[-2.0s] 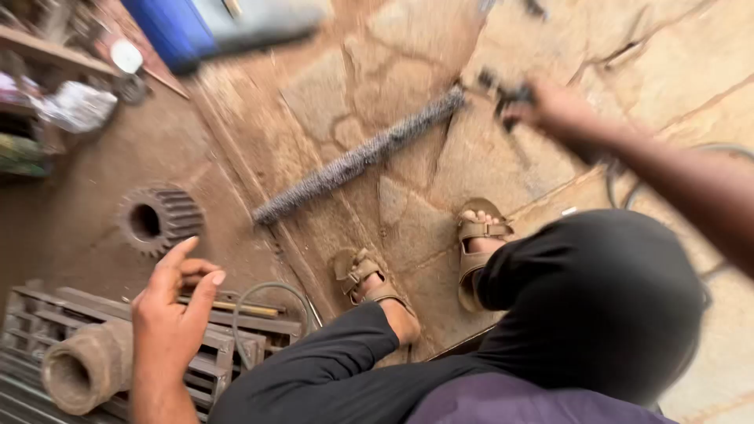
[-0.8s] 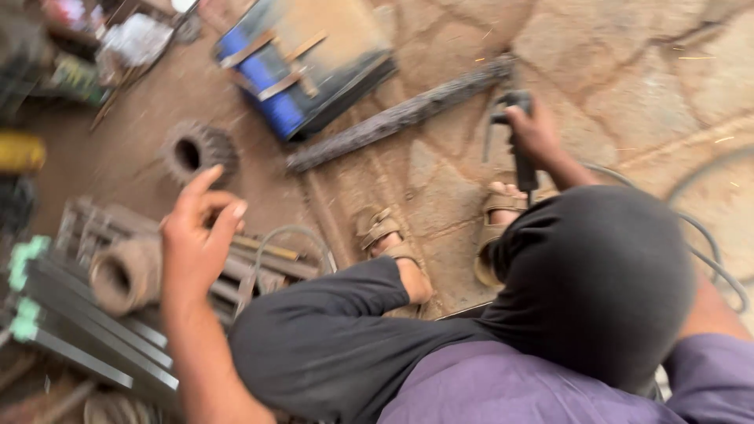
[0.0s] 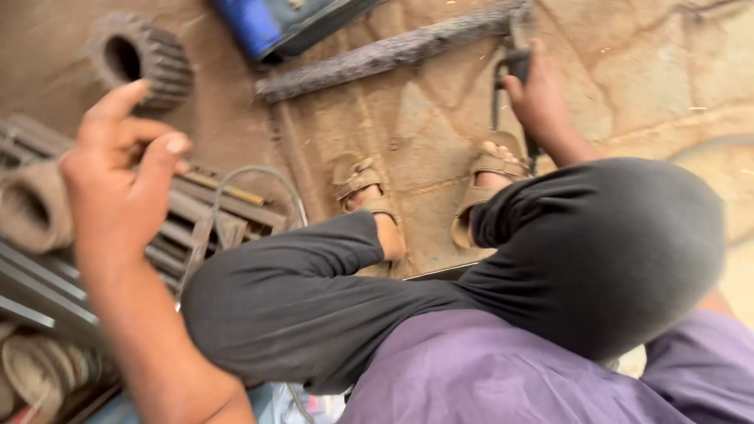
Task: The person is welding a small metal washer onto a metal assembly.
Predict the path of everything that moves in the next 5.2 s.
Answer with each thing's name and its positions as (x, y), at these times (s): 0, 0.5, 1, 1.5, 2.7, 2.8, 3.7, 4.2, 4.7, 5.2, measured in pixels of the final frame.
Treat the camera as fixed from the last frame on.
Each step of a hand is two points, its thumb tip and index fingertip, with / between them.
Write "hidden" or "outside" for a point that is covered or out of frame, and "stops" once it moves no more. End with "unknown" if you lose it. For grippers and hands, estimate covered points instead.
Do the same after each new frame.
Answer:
black welding electrode holder: (520, 82) (506, 92) (503, 92) (515, 85) (664, 172) hidden hidden hidden hidden hidden
rough spatter-covered metal bar: (391, 53) (391, 53) (391, 53) (391, 53) (391, 53) (391, 53) (391, 53) (386, 115) (382, 104) (377, 102)
small metal washer: hidden hidden hidden hidden hidden hidden hidden hidden outside (336, 104)
left hand: (175, 141)/(146, 91) (166, 137)/(135, 95) (167, 134)/(138, 93) (151, 124)/(122, 75) unknown
right hand: (508, 79)/(542, 42) (497, 91)/(525, 55) (490, 94)/(502, 78) (501, 87)/(530, 52) (661, 134)/(663, 137) (657, 140)/(667, 139) (492, 30)/outside outside outside (362, 105)/(339, 123)

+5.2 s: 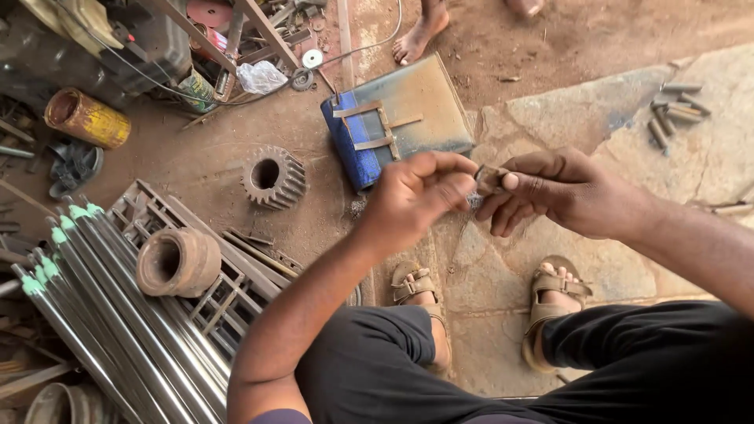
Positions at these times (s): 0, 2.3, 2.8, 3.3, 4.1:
blue-topped box with metal brackets: (397, 120) (405, 157) (427, 157) (462, 147) (462, 172)
small metal washer: (489, 179) hidden hidden (703, 248) (657, 232)
left hand: (460, 180)/(468, 171) (349, 166)/(337, 147) (391, 126)/(387, 131) (483, 112)/(474, 121) (482, 179)/(481, 177)

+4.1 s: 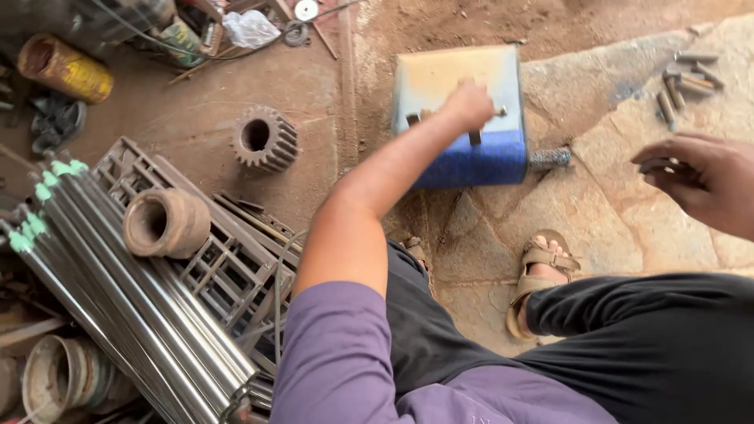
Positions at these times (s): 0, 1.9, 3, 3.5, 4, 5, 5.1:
blue-topped box with metal brackets: (459, 115) (386, 101) (378, 89) (377, 89) (379, 91) (369, 101) (370, 101)
small metal washer: (657, 166) (678, 195) (460, 133) stops
left hand: (480, 121)/(478, 119) (388, 123)/(398, 120) (389, 120)/(392, 132) stops
right hand: (651, 176)/(642, 162) (663, 203)/(660, 202) (467, 134)/(469, 131) (464, 130)/(465, 126) (464, 131)/(466, 129) (458, 143)/(462, 136) (459, 142)/(465, 138)

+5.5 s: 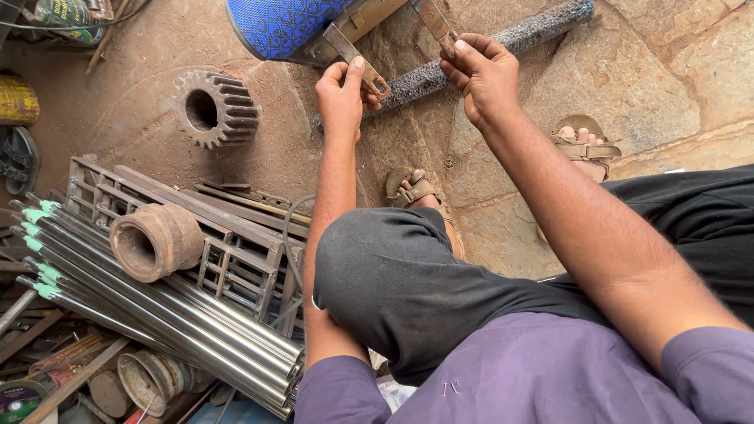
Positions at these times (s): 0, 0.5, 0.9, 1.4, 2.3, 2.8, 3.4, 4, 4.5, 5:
blue-topped box with metal brackets: (318, 26) (313, 32) (313, 33) (318, 25) (316, 28) (315, 29) (313, 48) (313, 48) (313, 48) (365, 30)
small metal washer: (451, 47) (451, 48) (452, 48) (452, 52) (449, 53) (456, 54) hidden hidden hidden (498, 74)
left hand: (358, 58)/(365, 75) (359, 61)/(366, 76) (359, 61)/(365, 77) (358, 63)/(365, 80) (358, 65)/(362, 83) (358, 71)/(361, 75) (402, 182)/(403, 180) (411, 168)/(416, 165) (426, 161)/(405, 147) (408, 88)/(396, 69)
right hand: (462, 43)/(462, 40) (462, 44)/(461, 41) (457, 44)/(457, 38) (455, 45)/(455, 44) (451, 40)/(447, 41) (455, 43)/(454, 42) (474, 27)/(478, 28) outside (502, 1)/(507, 5) (497, 62)/(495, 61)

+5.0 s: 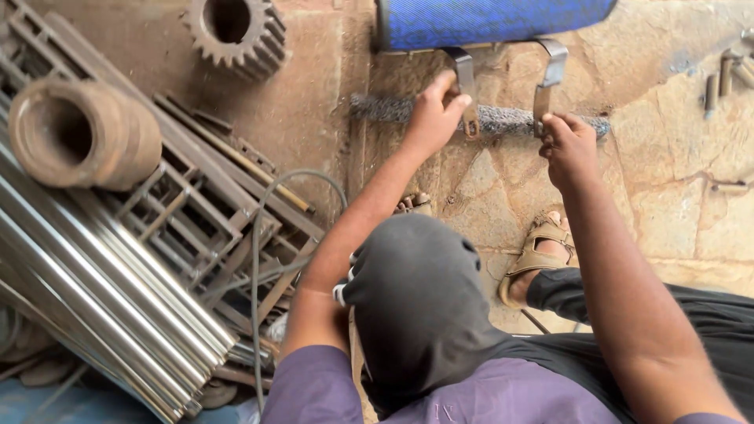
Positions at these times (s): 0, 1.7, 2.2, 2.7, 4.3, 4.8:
rough spatter-covered metal bar: (485, 119) (508, 123) (533, 126) (531, 127) (408, 166) (396, 157)
blue-topped box with metal brackets: (495, 21) outside (516, 1) (507, 22) hidden hidden
left hand: (467, 96)/(462, 74) (487, 13)/outside unknown
right hand: (546, 116)/(542, 115) (492, 147)/(503, 106) (514, 147)/(517, 119) (477, 163)/(469, 158) (429, 120)/(396, 128) (428, 108)/(387, 113)

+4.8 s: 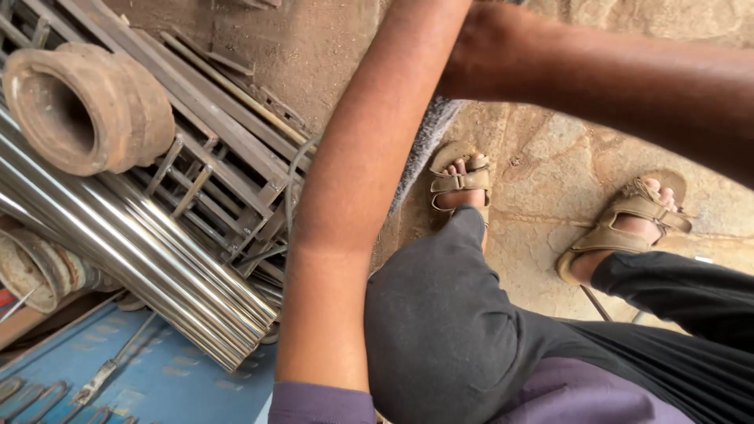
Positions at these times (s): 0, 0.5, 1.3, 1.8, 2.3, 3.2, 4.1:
rough spatter-covered metal bar: (438, 118) (472, 63) (534, 23) (536, 39) (604, 47) stops
small metal washer: hidden hidden hidden hidden (713, 18) (741, 6) outside
right hand: (484, 54)/(431, 61) (471, 91)/(436, 88) outside outside (736, 22)/outside outside outside

